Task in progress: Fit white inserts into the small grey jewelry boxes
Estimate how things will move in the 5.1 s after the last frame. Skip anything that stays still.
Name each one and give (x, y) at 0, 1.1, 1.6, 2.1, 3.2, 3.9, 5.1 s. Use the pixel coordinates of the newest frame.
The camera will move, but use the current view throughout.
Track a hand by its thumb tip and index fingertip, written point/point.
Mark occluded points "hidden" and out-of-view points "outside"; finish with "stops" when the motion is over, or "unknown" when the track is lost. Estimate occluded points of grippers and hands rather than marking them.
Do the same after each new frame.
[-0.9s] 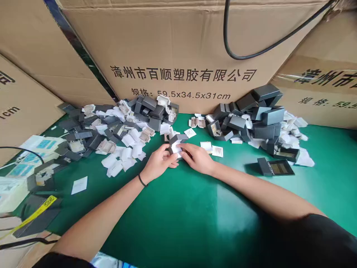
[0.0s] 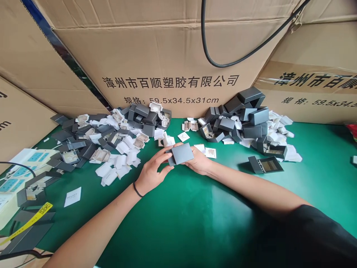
small grey jewelry box: (181, 154) (243, 101) (266, 98) (263, 105) stops
small grey jewelry box: (207, 132) hidden hidden hidden (196, 137) (191, 139) (188, 138)
left hand: (171, 167)/(172, 156) (231, 123)/(234, 107) (271, 109)/(278, 99) (224, 158)/(234, 144) (174, 156)/(178, 163) (182, 160)/(181, 149) (170, 173)/(166, 176)
right hand: (178, 162)/(177, 155) (239, 109)/(241, 115) (269, 129)/(270, 118) (279, 127)/(268, 145) (204, 148)/(200, 142) (198, 158)/(193, 146) (213, 156)/(210, 160)

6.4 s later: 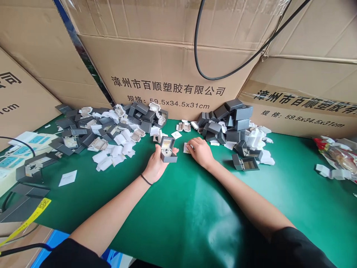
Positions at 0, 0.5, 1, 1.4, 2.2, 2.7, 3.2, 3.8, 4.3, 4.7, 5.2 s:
small grey jewelry box: (168, 150) (162, 149) (156, 144) (158, 145) (167, 153) (168, 153) (169, 155) stops
flat white lining insert: (187, 148) (187, 148) (187, 148) (183, 147) (178, 155) (176, 154) (175, 154) (171, 154) stops
left hand: (157, 144)/(171, 144) (158, 141)/(170, 144) (152, 143)/(163, 140) (150, 142)/(163, 139) (160, 142)/(173, 143) (162, 143)/(171, 144) (162, 144)/(170, 144) (165, 145)/(172, 145) stops

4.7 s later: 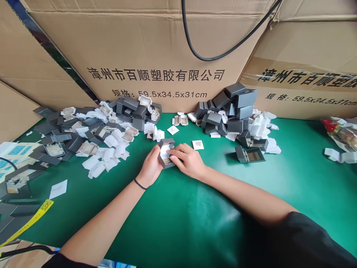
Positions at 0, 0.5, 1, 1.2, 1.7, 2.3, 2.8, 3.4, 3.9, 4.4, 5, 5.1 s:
small grey jewelry box: (167, 153) (169, 156) (167, 154) (167, 155) (166, 155) (167, 155) (166, 157) (158, 146) (154, 146) (172, 126) (171, 131) (171, 129)
flat white lining insert: (165, 152) (166, 154) (165, 153) (166, 152) (165, 153) (165, 154) (163, 158) (158, 147) (154, 148) (171, 127) stops
flat white square insert: (173, 130) (173, 130) (173, 130) (173, 130) (173, 130) (173, 130) (173, 130) (172, 132) (180, 136) (188, 118) (186, 129) hidden
left hand: (159, 145)/(168, 143) (160, 146)/(170, 143) (160, 145)/(171, 143) (160, 145)/(171, 144) (160, 146)/(170, 144) (161, 146)/(171, 143) (159, 147)/(169, 146) (151, 139)/(164, 137) (148, 138)/(160, 134) (164, 122)/(176, 122) stops
right hand: (172, 157)/(168, 153) (172, 157)/(166, 151) (173, 158)/(167, 153) (172, 161)/(169, 162) (172, 162)/(167, 162) (172, 158)/(166, 151) (170, 159)/(163, 150) (173, 139)/(171, 131) (184, 139)/(178, 133) (194, 119)/(191, 107) (190, 127)/(185, 115) (187, 129)/(181, 122)

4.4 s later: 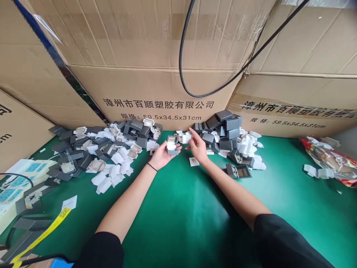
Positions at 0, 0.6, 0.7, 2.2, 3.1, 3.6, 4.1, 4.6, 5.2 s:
small grey jewelry box: (172, 145) (172, 150) (172, 148) (181, 152) (159, 155) (144, 168) (153, 180) (156, 181) (159, 183)
flat white lining insert: (172, 146) (172, 150) (172, 148) (180, 153) (160, 155) (144, 168) (153, 181) (156, 180) (156, 179)
folded white box insert: hidden hidden hidden hidden (174, 140) (163, 152) (165, 159) (165, 162) (167, 162)
left hand: (166, 142)/(176, 142) (168, 144)/(176, 141) (168, 143)/(176, 140) (176, 148)/(181, 146) (159, 147)/(166, 145) (142, 159)/(146, 157) (155, 172)/(161, 169) (158, 174)/(163, 172) (162, 177)/(166, 174)
right hand: (191, 141)/(189, 130) (188, 147)/(184, 137) (186, 149)/(180, 142) (185, 147)/(182, 147) (175, 149)/(171, 146) (162, 159)/(162, 150) (165, 166)/(162, 159) (166, 163)/(163, 167) (167, 161)/(166, 157)

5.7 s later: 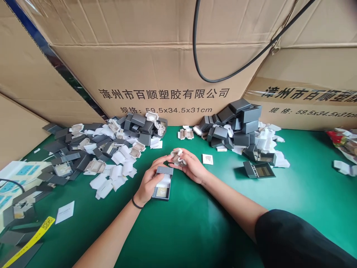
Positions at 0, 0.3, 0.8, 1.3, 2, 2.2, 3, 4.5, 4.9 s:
small grey jewelry box: (163, 182) (148, 176) (153, 176) (151, 173) (151, 176) (151, 177) (155, 176) (153, 169) (154, 172)
flat white lining insert: (165, 180) (150, 174) (155, 174) (153, 171) (153, 174) (153, 175) (156, 174) (152, 169) (154, 174)
folded white box insert: (178, 157) (179, 154) (173, 159) (171, 160) (170, 166) (170, 166) (168, 162) (173, 158) (171, 159)
left hand: (165, 172)/(171, 171) (148, 160)/(159, 157) (153, 160)/(163, 159) (151, 160)/(158, 158) (152, 160)/(163, 158) (153, 161)/(164, 160) (153, 162)/(163, 158) (152, 161)/(155, 157) (156, 166)/(152, 162)
right hand: (179, 154)/(175, 152) (181, 151)/(176, 148) (175, 159)/(172, 153) (173, 162)/(175, 158) (172, 166)/(169, 162) (171, 166)/(169, 162) (171, 166)/(171, 154) (176, 160)/(174, 152) (174, 163)/(173, 152)

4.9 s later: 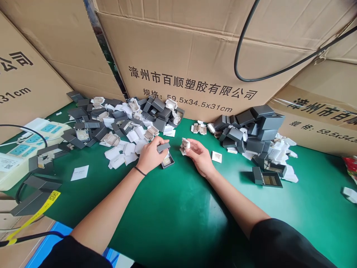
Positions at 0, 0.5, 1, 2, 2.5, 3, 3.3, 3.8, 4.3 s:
small grey jewelry box: (166, 155) (172, 153) (174, 153) (176, 157) (171, 157) (173, 156) (171, 155) (170, 156) (170, 158)
flat white lining insert: (166, 157) (170, 156) (175, 154) (173, 155) (169, 155) (171, 154) (167, 154) hidden hidden
folded white box insert: (185, 147) (185, 146) (181, 148) (187, 145) (187, 145) (187, 145) (186, 146) (180, 149) (176, 153)
left hand: (169, 150)/(166, 145) (175, 151)/(174, 142) (177, 160)/(178, 142) (167, 150)/(177, 144) (164, 147)/(169, 132) (167, 152)/(174, 150) (164, 159)/(171, 150) (163, 159)/(167, 158) (165, 160)/(171, 156)
right hand: (187, 150)/(187, 141) (185, 151)/(187, 142) (182, 156)/(181, 147) (187, 148)/(187, 140) (189, 148)/(188, 139) (189, 148)/(188, 140) (188, 148)/(187, 140) (182, 152)/(180, 143) (179, 158)/(176, 149)

